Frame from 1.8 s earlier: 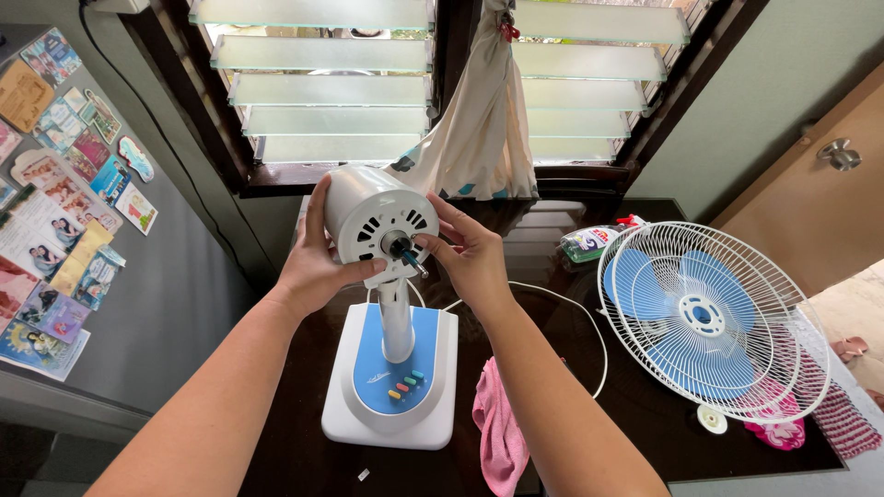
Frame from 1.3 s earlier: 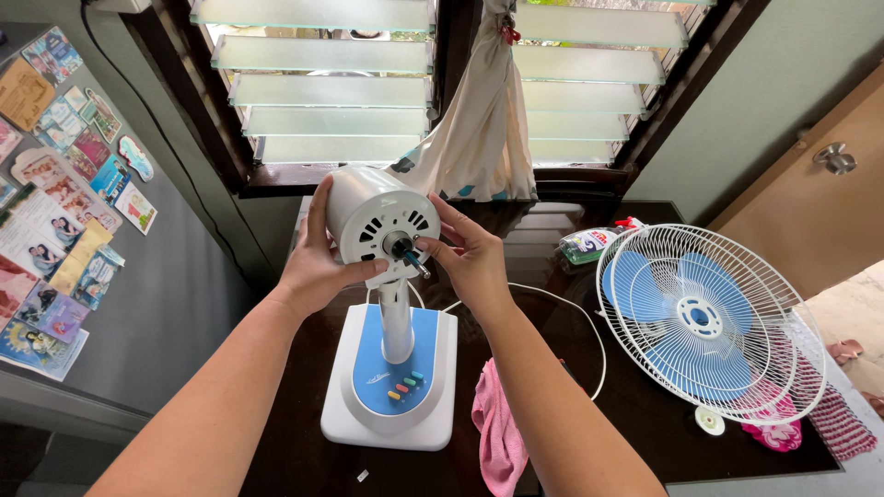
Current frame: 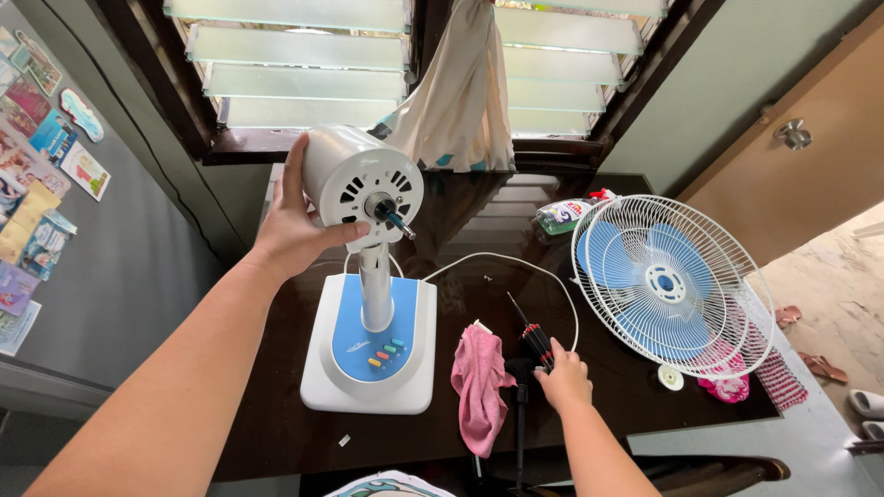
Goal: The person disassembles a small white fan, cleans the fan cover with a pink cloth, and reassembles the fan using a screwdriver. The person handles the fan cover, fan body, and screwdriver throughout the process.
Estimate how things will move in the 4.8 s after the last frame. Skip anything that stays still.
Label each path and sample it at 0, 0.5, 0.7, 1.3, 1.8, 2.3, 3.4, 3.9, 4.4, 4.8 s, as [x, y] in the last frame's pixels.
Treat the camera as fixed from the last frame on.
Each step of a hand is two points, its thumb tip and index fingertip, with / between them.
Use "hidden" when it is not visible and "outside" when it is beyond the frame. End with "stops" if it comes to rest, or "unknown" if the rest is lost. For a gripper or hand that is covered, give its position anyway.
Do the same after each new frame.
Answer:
black and red multi-bit screwdriver: [537, 344] [536, 333] [532, 319] [467, 295] [463, 289] [461, 285] [486, 287] [472, 283] [494, 295] [498, 303]
right hand: [538, 376]/[556, 342] [555, 344]/[528, 331] [511, 345]/[514, 313] [458, 302]/[456, 242] [446, 300]/[443, 240] [443, 295]/[441, 235] [465, 243]/[450, 261] [450, 227]/[434, 258] [439, 279]/[450, 242] [443, 271]/[434, 222]

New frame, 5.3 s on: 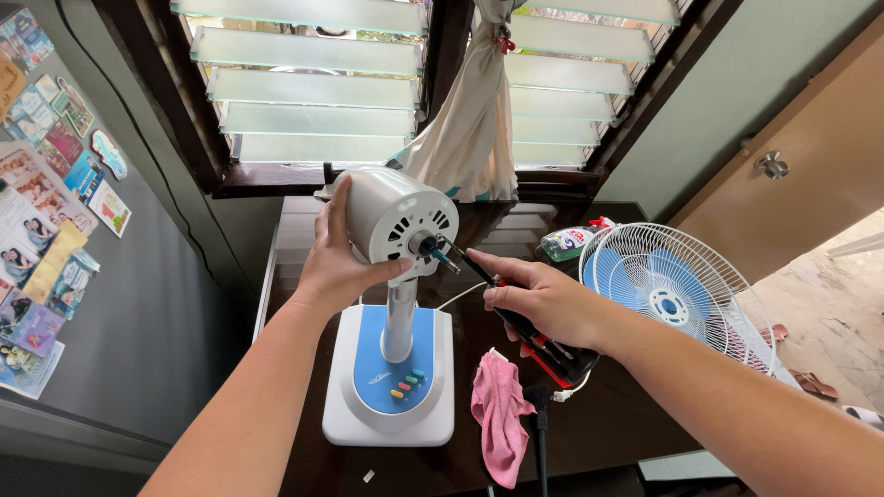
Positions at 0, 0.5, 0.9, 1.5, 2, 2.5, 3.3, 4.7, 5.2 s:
black and red multi-bit screwdriver: [539, 331] [537, 328] [536, 315] [529, 316] [540, 348] [531, 327] [536, 319] stops
right hand: [489, 298]/[468, 251] [490, 292]/[464, 249] [496, 262]/[466, 249] [483, 257]/[461, 253] [469, 276]/[474, 283] [461, 258]/[465, 273] [462, 258]/[464, 273] [465, 255]/[452, 280] [459, 255]/[472, 267]

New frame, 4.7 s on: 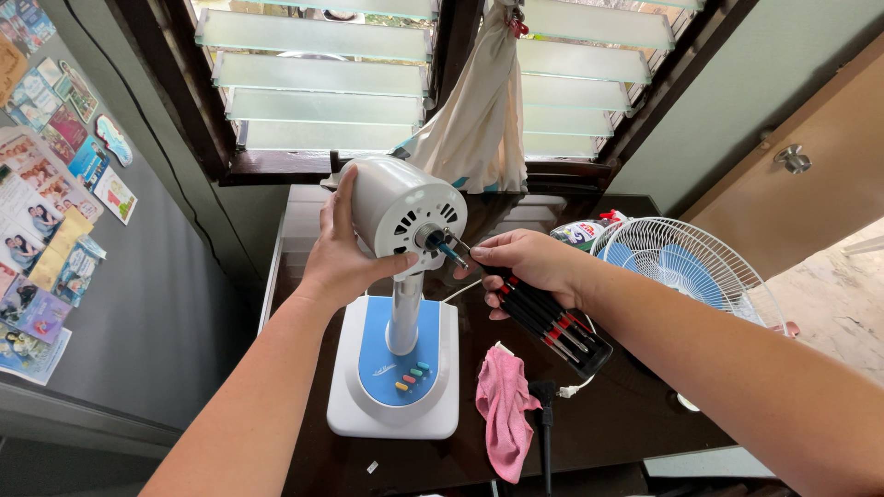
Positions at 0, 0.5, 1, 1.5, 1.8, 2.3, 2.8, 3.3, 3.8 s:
black and red multi-bit screwdriver: [546, 319] [549, 315] [540, 325] [549, 318] [534, 334] [527, 337] [517, 363] [462, 429] [551, 308]
right hand: [472, 252]/[459, 277] [466, 252]/[480, 264] [459, 247]/[469, 261] [464, 238]/[475, 246] [460, 248]/[471, 252] [456, 242]/[452, 258] [482, 260]/[474, 272] [438, 469]/[442, 375] [537, 334]/[552, 278]

